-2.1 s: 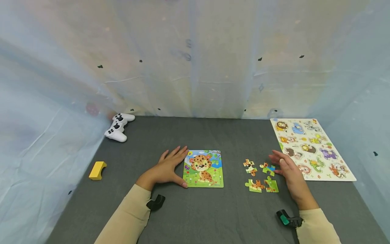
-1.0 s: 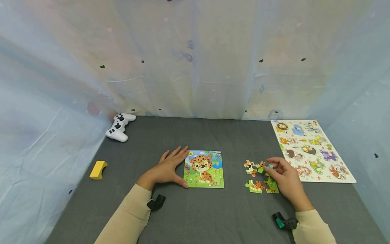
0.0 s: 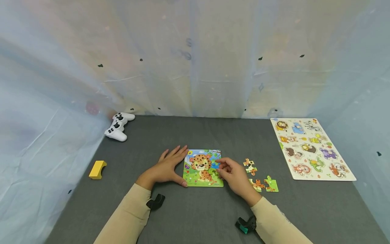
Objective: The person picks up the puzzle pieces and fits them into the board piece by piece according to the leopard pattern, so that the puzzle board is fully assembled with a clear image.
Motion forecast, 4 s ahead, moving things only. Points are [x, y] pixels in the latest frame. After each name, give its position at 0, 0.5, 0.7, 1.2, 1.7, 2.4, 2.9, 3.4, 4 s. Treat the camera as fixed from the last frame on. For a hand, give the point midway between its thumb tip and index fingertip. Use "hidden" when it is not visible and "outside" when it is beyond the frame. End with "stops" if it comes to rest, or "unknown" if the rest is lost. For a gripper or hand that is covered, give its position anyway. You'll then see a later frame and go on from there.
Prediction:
right hand: [214, 167] [209, 173] [203, 180] [205, 181] [209, 176] [251, 162] [278, 164] [268, 184] [266, 175]

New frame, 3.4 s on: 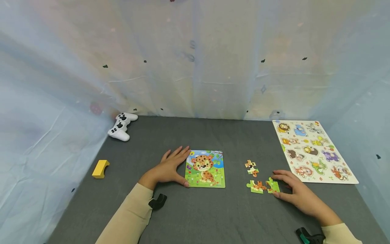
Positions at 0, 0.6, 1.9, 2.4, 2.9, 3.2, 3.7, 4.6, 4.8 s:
green corner jigsaw piece: [274, 186] [269, 181] [217, 173] [217, 177] [217, 180] stops
right hand: [269, 186] [268, 176] [214, 173] [211, 181] [210, 188] [210, 187] [213, 190] [271, 164] [270, 166]

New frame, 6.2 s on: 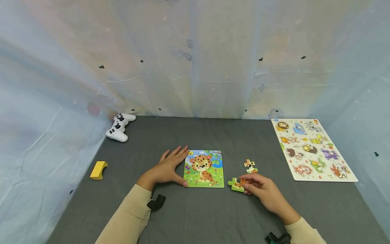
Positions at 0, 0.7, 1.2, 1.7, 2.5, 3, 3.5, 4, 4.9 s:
green and orange leopard body jigsaw piece: [238, 185] [210, 181] [205, 177] [204, 178] stops
right hand: [239, 183] [211, 180] [204, 176] [203, 178] [199, 188] [201, 180] [229, 154] [260, 140] [246, 166]

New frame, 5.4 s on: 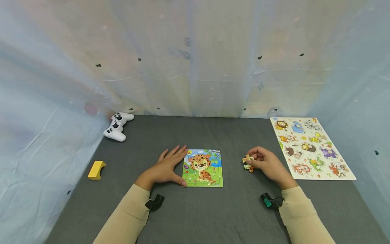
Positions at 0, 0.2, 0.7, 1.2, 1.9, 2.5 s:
orange and white leopard face jigsaw piece: [249, 163] [243, 162] [222, 167] [208, 166] [203, 166] [202, 167]
right hand: [245, 159] [241, 157] [221, 162] [207, 161] [202, 164] [194, 182]

